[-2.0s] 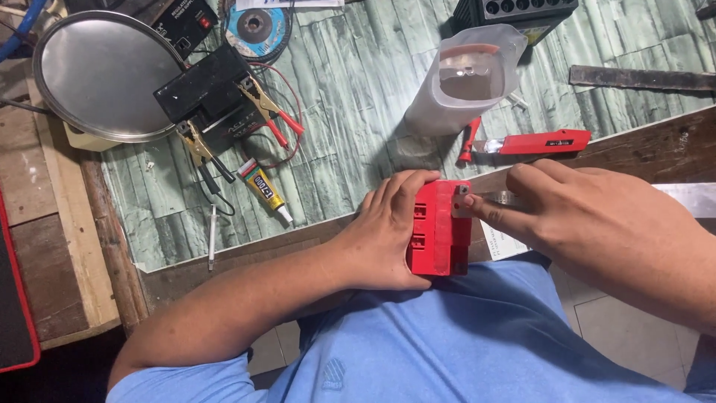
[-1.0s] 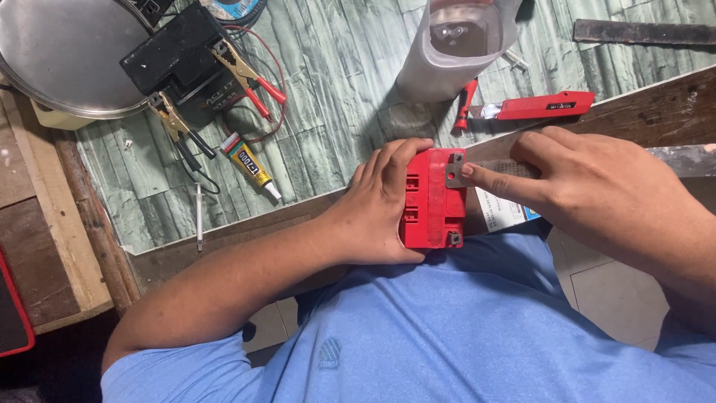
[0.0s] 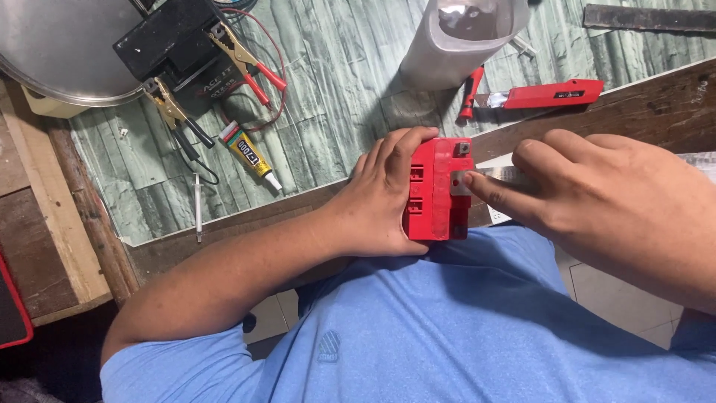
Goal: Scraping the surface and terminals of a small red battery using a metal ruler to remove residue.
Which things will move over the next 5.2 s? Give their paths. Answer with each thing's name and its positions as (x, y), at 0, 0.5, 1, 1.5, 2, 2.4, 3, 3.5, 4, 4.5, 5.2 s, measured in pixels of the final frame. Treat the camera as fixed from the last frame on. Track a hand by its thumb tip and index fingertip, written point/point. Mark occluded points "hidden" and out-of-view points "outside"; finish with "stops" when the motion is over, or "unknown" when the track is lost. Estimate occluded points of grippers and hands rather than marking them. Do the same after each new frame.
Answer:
shiny metal ruler with hanging hole: (510, 179) (513, 187) (511, 199) (515, 196) (510, 204) (507, 211) (508, 227) (494, 221) (491, 218) (492, 202) (505, 211)
right hand: (555, 194)/(475, 173) (557, 201)/(475, 181) (549, 210)/(479, 194) (564, 209)/(471, 193) (545, 216)/(485, 199) (533, 227)/(474, 200) (536, 247)/(478, 220) (526, 232)/(520, 246) (529, 221)/(529, 244) (516, 194)/(525, 220) (522, 221)/(475, 203)

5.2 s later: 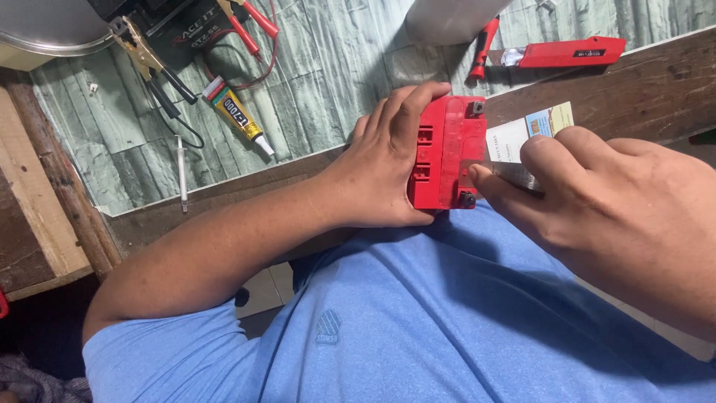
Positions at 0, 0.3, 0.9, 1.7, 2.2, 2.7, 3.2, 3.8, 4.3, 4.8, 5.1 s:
right hand: (535, 187)/(485, 167) (544, 188)/(482, 171) (560, 193)/(487, 174) (566, 185)/(475, 173) (547, 195)/(472, 176) (548, 183)/(474, 181) (563, 207)/(481, 184) (552, 193)/(474, 188) (562, 186)/(478, 180) (554, 187)/(471, 178) (558, 183)/(477, 176)

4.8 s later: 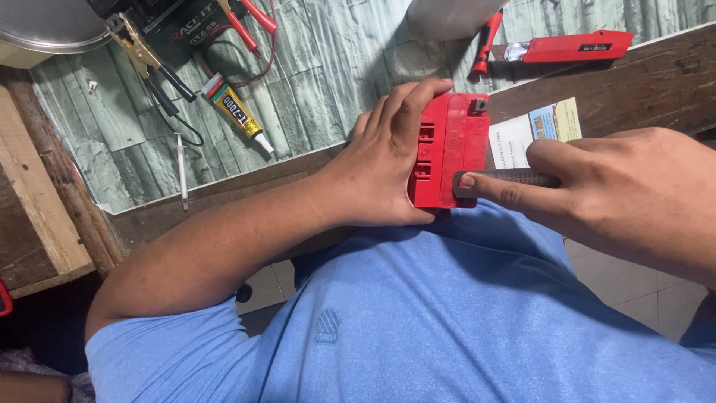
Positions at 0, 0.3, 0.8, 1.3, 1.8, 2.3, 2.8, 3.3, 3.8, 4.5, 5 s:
small red battery: (450, 150) (450, 149) (449, 149) (447, 152) (449, 176) (460, 153) (458, 155) (454, 156) stops
shiny metal ruler with hanging hole: (524, 178) (528, 178) (526, 179) (516, 176) (516, 183) (523, 167) (578, 110) (574, 96) (572, 98) (569, 98) (564, 98)
left hand: (452, 220)/(445, 84) (448, 219)/(444, 84) (449, 216)/(445, 83) (443, 221)/(442, 86) (453, 242)/(488, 141) (456, 250)/(468, 189) (456, 260)/(465, 197) (454, 258)/(466, 192) (460, 262)/(474, 188) (456, 263)/(479, 188) (455, 263)/(482, 188)
right hand: (558, 186)/(473, 177) (562, 182)/(480, 176) (560, 183)/(476, 181) (498, 187)/(470, 184) (504, 211)/(468, 190) (537, 186)/(530, 156) (587, 131)/(591, 93) (581, 119)/(583, 85) (575, 122)/(578, 88) (571, 122)/(574, 89) (563, 125)/(564, 98)

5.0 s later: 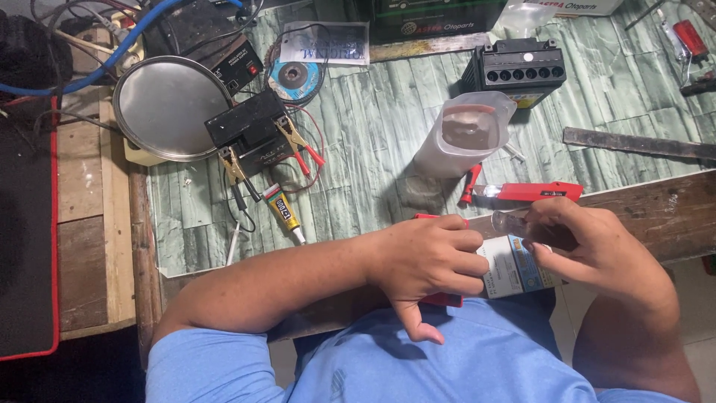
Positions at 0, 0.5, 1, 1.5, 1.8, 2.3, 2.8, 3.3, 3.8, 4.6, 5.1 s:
shiny metal ruler with hanging hole: (533, 226) (529, 226) (533, 228) (533, 230) (520, 230) (518, 240) (509, 238) stops
left hand: (442, 345)/(465, 286) (442, 347)/(451, 287) (441, 331)/(433, 250) (448, 302)/(428, 230) (439, 244)/(452, 202) (459, 244)/(464, 222) (437, 229)/(459, 214) (444, 225)/(466, 220) (444, 225)/(462, 219) stops
right hand: (535, 246)/(533, 226) (530, 248)/(531, 225) (534, 249)/(536, 228) (536, 250)/(537, 227) (516, 253)/(522, 227) (516, 261)/(518, 231) (521, 257)/(488, 229) (510, 254)/(475, 235) (541, 262)/(470, 231) (545, 254)/(478, 229) (530, 259)/(479, 237)

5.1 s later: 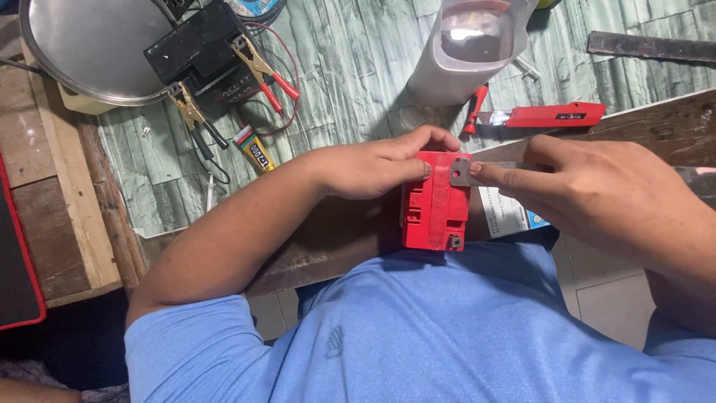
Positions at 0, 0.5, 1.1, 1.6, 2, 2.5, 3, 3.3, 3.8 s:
shiny metal ruler with hanging hole: (516, 169) (517, 164) (516, 164) (512, 161) (512, 161) (507, 157) (510, 159) stops
left hand: (435, 167)/(455, 158) (431, 167)/(455, 158) (433, 169)/(454, 159) (431, 166)/(452, 157) (431, 166)/(452, 156) (428, 166)/(451, 156) (435, 172)/(450, 157) (474, 203)/(430, 145) (472, 227)/(422, 153)
right hand: (537, 194)/(481, 173) (563, 178)/(486, 156) (563, 180)/(469, 153) (544, 182)/(470, 164) (516, 189)/(470, 166) (509, 179)/(468, 162) (515, 175)/(468, 162) (518, 179)/(462, 157) (507, 183)/(466, 157)

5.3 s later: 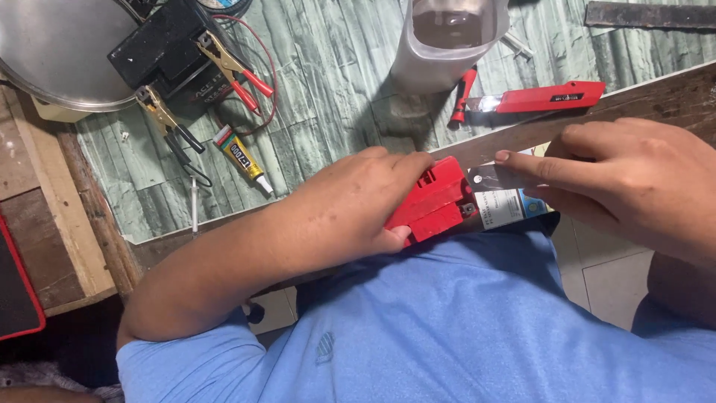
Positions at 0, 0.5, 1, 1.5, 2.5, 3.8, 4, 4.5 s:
small red battery: (431, 201) (421, 214) (391, 198) (391, 203) (394, 203) (400, 203) (405, 204) (406, 202)
shiny metal ruler with hanging hole: (517, 175) (501, 164) (486, 196) (475, 193) (484, 203) (495, 218) (506, 224) (508, 227)
left hand: (406, 233)/(424, 182) (411, 226)/(433, 208) (365, 190)/(393, 135) (405, 260)/(403, 125) (399, 260)/(407, 122) (406, 259)/(405, 124) (415, 256)/(397, 125) (419, 258)/(390, 126)
right hand: (536, 184)/(506, 154) (505, 156)/(471, 162) (501, 201)/(454, 191) (499, 175)/(440, 196) (524, 196)/(439, 215) (530, 230)/(457, 225) (548, 237)/(467, 223) (529, 257)/(469, 228)

